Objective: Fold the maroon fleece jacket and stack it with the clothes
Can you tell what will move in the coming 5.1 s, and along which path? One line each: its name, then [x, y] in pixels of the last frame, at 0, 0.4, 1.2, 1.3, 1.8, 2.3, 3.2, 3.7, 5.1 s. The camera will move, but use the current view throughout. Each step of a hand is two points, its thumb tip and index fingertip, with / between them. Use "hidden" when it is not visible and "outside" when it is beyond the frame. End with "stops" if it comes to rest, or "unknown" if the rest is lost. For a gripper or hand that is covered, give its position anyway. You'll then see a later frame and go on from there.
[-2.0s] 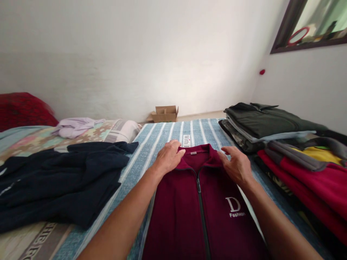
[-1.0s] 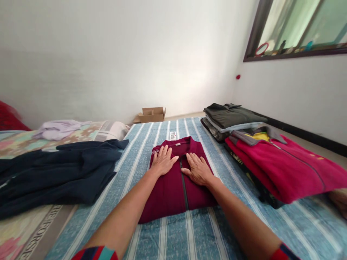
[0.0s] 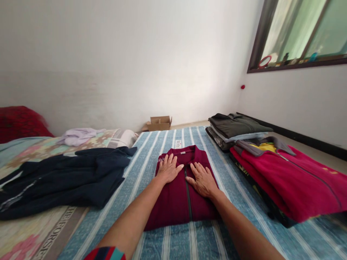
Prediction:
left hand: [182, 165]/[176, 157] [184, 161]/[178, 156] [195, 155]/[185, 148] [195, 155]/[186, 148] [195, 154]/[186, 148] [192, 156]/[181, 150] [184, 160]/[176, 154] [161, 169]/[156, 172] [165, 174]/[166, 167]

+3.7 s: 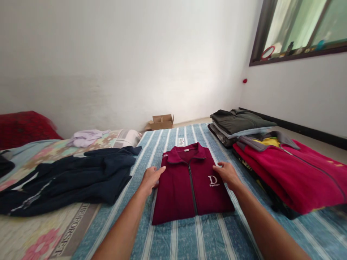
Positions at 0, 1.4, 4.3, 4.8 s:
maroon fleece jacket: [191, 182] [190, 181] [323, 157] [323, 157]
left hand: [165, 166]/[161, 169] [170, 171]/[170, 164] unknown
right hand: [213, 167]/[215, 165] [209, 168]/[208, 162] [274, 156]/[264, 152] unknown

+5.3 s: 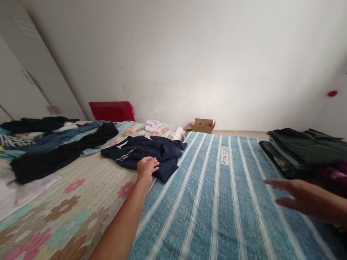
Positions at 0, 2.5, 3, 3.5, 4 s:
navy sweatshirt with white trim: [146, 153] [208, 195] [236, 215] [243, 213] [230, 171]
left hand: [157, 159]/[155, 159] [200, 160]/[199, 160] [268, 200]/[260, 187] [246, 148]/[248, 147] [231, 112]/[229, 107]
right hand: [275, 200]/[264, 184] [235, 183]/[236, 184] [239, 187]/[238, 191] [244, 185]/[241, 186] [262, 197]/[255, 186]

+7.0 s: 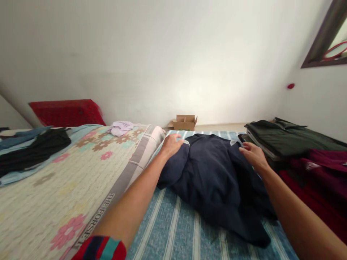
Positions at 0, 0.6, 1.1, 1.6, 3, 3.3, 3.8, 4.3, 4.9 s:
navy sweatshirt with white trim: [214, 177] [211, 171] [209, 168] [209, 169] [199, 185] [198, 186] [193, 187] [194, 186] [200, 190]
left hand: [183, 140]/[183, 137] [172, 175]/[164, 167] [157, 140]/[157, 140] [176, 167]/[172, 172] [149, 195]/[151, 186] [153, 206]/[153, 195] [153, 208]/[153, 196] [154, 207]/[154, 196] [152, 208]/[149, 210]

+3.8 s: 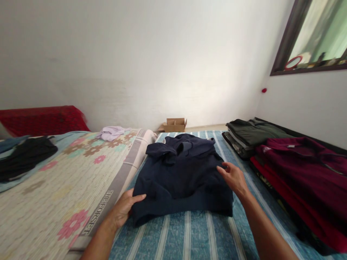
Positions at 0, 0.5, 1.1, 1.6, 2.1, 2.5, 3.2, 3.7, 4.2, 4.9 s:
navy sweatshirt with white trim: [183, 177] [184, 177] [189, 180] [187, 183] [187, 187] [187, 187] [187, 186] [185, 183] [178, 175] [184, 177]
left hand: [150, 196]/[149, 188] [150, 195]/[149, 188] [149, 196]/[146, 200] [143, 216]/[143, 208] [136, 216]/[139, 207] [138, 217]/[142, 209] [140, 199]/[135, 195] [164, 156]/[167, 154] [125, 142]/[121, 142] [160, 150]/[158, 149]
right hand: [217, 167]/[220, 165] [223, 182]/[225, 186] [239, 194]/[240, 196] [237, 196]/[239, 196] [236, 203]/[237, 205] [237, 204]/[239, 208] [235, 198]/[238, 199] [194, 165]/[191, 153] [204, 162]/[201, 163] [200, 167]/[199, 169]

